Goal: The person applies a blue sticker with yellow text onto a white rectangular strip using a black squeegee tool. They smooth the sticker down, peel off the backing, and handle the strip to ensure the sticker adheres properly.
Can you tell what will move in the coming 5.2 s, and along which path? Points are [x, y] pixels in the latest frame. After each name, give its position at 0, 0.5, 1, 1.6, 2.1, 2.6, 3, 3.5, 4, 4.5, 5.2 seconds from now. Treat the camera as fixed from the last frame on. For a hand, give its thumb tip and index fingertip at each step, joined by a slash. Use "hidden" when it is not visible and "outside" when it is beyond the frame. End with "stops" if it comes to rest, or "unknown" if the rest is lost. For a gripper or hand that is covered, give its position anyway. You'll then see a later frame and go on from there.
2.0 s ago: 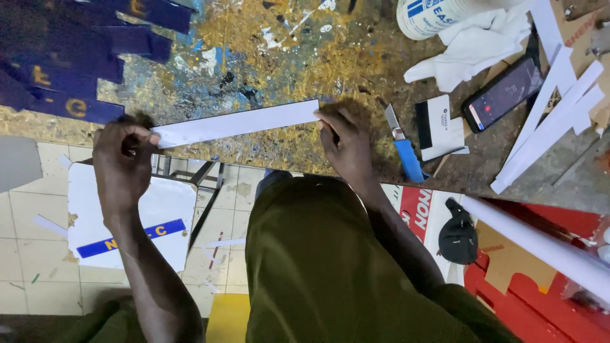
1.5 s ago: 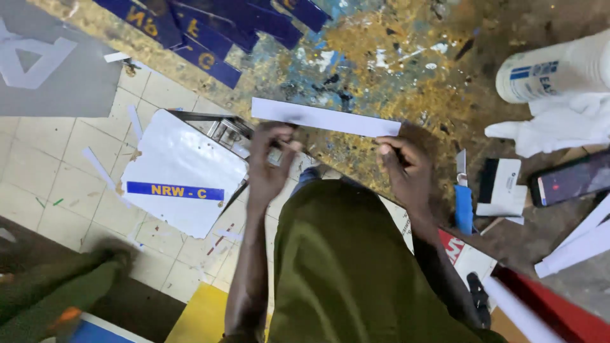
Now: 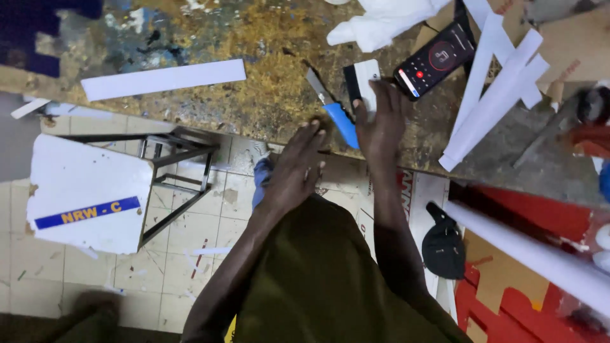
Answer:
white squeegee with black edge: [362, 85] [366, 77] [251, 70] [193, 74] [190, 70] [169, 77] [276, 77] [276, 79] [249, 69] [221, 75] [184, 68]
left hand: [322, 160]/[325, 132] [271, 145]/[262, 116] [140, 109]/[118, 85] [149, 115]/[122, 82] [153, 115]/[124, 82] [156, 120]/[126, 85] [161, 122]/[122, 85] [257, 93]/[236, 59] [139, 110]/[126, 102] [92, 95]/[88, 99] [92, 101]/[89, 97]
right hand: [355, 101]/[369, 82] [359, 89]/[383, 56] [248, 75]/[265, 69] [185, 79]/[208, 72] [180, 74]/[205, 59] [164, 91]/[179, 73] [269, 78]/[292, 60] [273, 81]/[284, 70] [242, 74]/[255, 38] [217, 76]/[231, 40] [164, 68]/[196, 32]

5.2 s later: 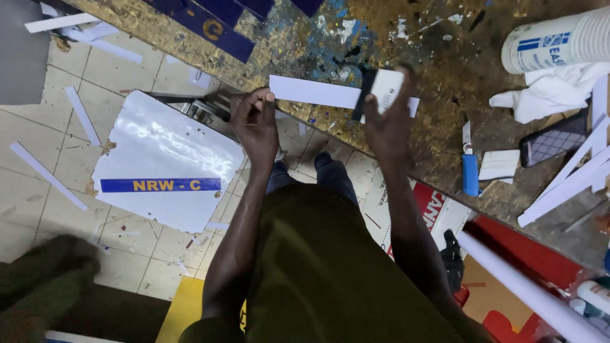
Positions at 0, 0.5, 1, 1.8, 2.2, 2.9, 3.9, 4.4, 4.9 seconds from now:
long white rectangular strip: [343, 96] [363, 101] [346, 99] [338, 99] stops
white squeegee with black edge: [378, 93] [321, 82] [276, 87] [303, 173] [364, 154] [339, 99] [443, 170] [546, 187] [556, 161]
crumpled white cloth: [547, 93] [547, 93] [547, 93] [547, 93] [547, 93] [547, 93] [547, 93] [540, 77] [575, 93]
left hand: [267, 95]/[267, 90] [266, 97]/[268, 94] [265, 98]/[261, 96] [243, 129]/[253, 144] [264, 149]/[257, 125] [261, 123]/[262, 104] [414, 151]/[429, 137] [520, 117]/[506, 93] [523, 117]/[555, 86]
right hand: [365, 90]/[400, 63] [315, 86]/[332, 48] [270, 97]/[276, 45] [304, 176]/[302, 141] [361, 155]/[370, 124] [329, 102]/[343, 73] [448, 167]/[466, 150] [558, 185]/[571, 175] [567, 158]/[583, 139]

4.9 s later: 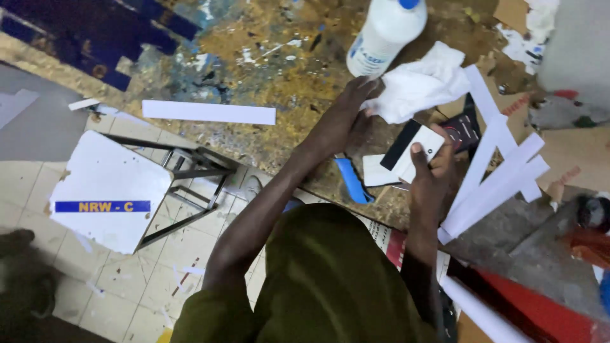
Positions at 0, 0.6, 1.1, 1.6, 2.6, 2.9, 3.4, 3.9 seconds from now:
long white rectangular strip: [209, 112] [223, 120] [208, 115] [214, 117] [210, 116] [210, 116] [218, 119] [213, 119]
white squeegee with black edge: [413, 152] [184, 115] [281, 128] [276, 133] [276, 127] [267, 126] [187, 120] [188, 114]
left hand: [366, 111]/[376, 78] [188, 135]/[176, 104] [201, 149]/[178, 102] [202, 150]/[180, 102] [147, 123]/[142, 120] [145, 122]/[138, 121] [143, 121]/[143, 118] [149, 122]/[147, 120]
right hand: [415, 145]/[435, 127] [171, 115]/[186, 89] [276, 120]/[288, 105] [266, 125]/[286, 113] [266, 120]/[286, 105] [258, 116]/[276, 100] [179, 120]/[191, 98] [176, 113]/[192, 94]

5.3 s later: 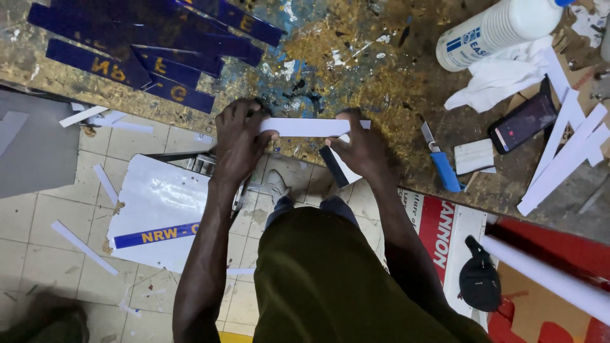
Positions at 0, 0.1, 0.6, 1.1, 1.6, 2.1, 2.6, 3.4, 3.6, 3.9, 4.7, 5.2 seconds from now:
long white rectangular strip: [301, 128] [301, 128] [300, 127] [284, 125] [279, 144] [291, 140] [283, 150] [302, 140] [300, 139] [324, 134] [321, 137] [316, 141]
white squeegee with black edge: [340, 165] [341, 164] [340, 164] [350, 161] [346, 170] [369, 161] [362, 169] [347, 143] [326, 149] [300, 173] [383, 77] [366, 99]
left hand: [282, 135]/[267, 118] [284, 136]/[265, 119] [279, 138]/[262, 125] [235, 119]/[229, 111] [309, 148]/[317, 137] [226, 154]/[230, 133] [213, 164]/[214, 146] [239, 171]/[238, 155] [246, 175]/[250, 159] [263, 173]/[280, 174] [273, 166]/[286, 183] [270, 166]/[283, 186]
right hand: [326, 137]/[339, 115] [325, 137]/[341, 115] [324, 139]/[338, 114] [339, 128]/[344, 117] [325, 142]/[326, 131] [348, 135]/[341, 131] [341, 145]/[329, 136] [340, 139]/[342, 132] [331, 134]/[332, 138] [295, 175]/[290, 145] [377, 75]/[393, 63] [364, 96]/[378, 84]

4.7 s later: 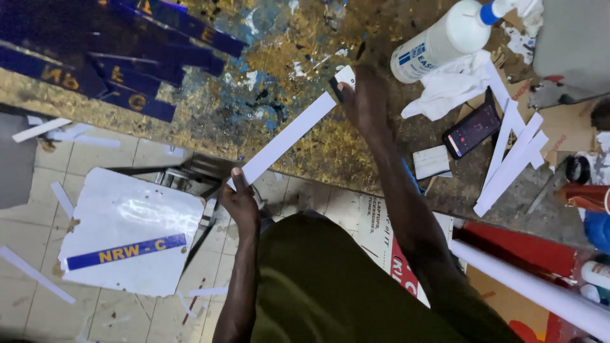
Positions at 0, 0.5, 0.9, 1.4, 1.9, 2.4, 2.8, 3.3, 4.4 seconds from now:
white squeegee with black edge: [341, 83] [328, 104] [299, 119] [345, 93] [258, 155] [378, 91] [377, 128] [480, 141] [550, 83]
crumpled white cloth: [450, 88] [450, 88] [450, 88] [450, 88] [450, 88] [450, 88] [450, 88] [461, 83] [479, 80]
left hand: [234, 167]/[248, 185] [231, 167]/[245, 187] [231, 168]/[244, 189] [231, 166]/[251, 178] [232, 171]/[242, 182] [237, 169]/[245, 174] [285, 169]/[283, 160] [433, 122]/[442, 96] [520, 75]/[494, 53]
right hand: [336, 81]/[351, 70] [325, 101]/[338, 90] [296, 124]/[306, 105] [342, 84]/[353, 74] [253, 156]/[258, 140] [378, 77]/[376, 85] [385, 116]/[377, 107] [503, 133]/[493, 131] [568, 76]/[543, 78]

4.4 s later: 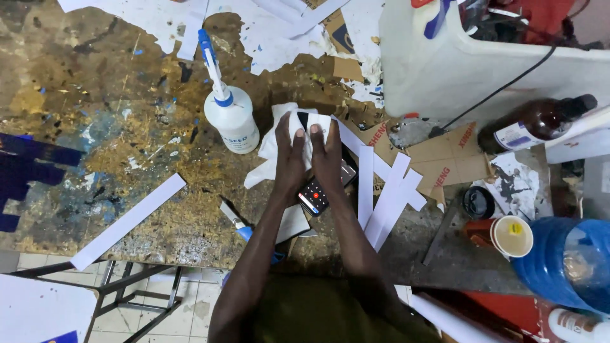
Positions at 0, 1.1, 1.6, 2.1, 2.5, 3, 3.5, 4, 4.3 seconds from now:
white squeegee with black edge: [315, 131] [318, 131] [323, 154] [319, 122] [306, 161] [304, 136] [310, 130] stops
crumpled white cloth: [276, 138] [283, 148] [296, 142] [286, 146] [302, 124] [302, 139] [297, 144] stops
left hand: [302, 128]/[287, 112] [305, 116]/[311, 113] [302, 97]/[300, 106] [307, 130]/[302, 120] [292, 110]/[301, 111] [285, 120]/[297, 113] [239, 148]/[279, 129] [227, 157]/[274, 131] [257, 180]/[260, 158]
right hand: [317, 124]/[315, 127] [313, 130]/[329, 117] [325, 146]/[325, 134] [320, 112]/[320, 118] [299, 146]/[304, 145] [311, 121]/[305, 137] [314, 119]/[302, 125] [320, 122]/[307, 127] [312, 126]/[315, 123]

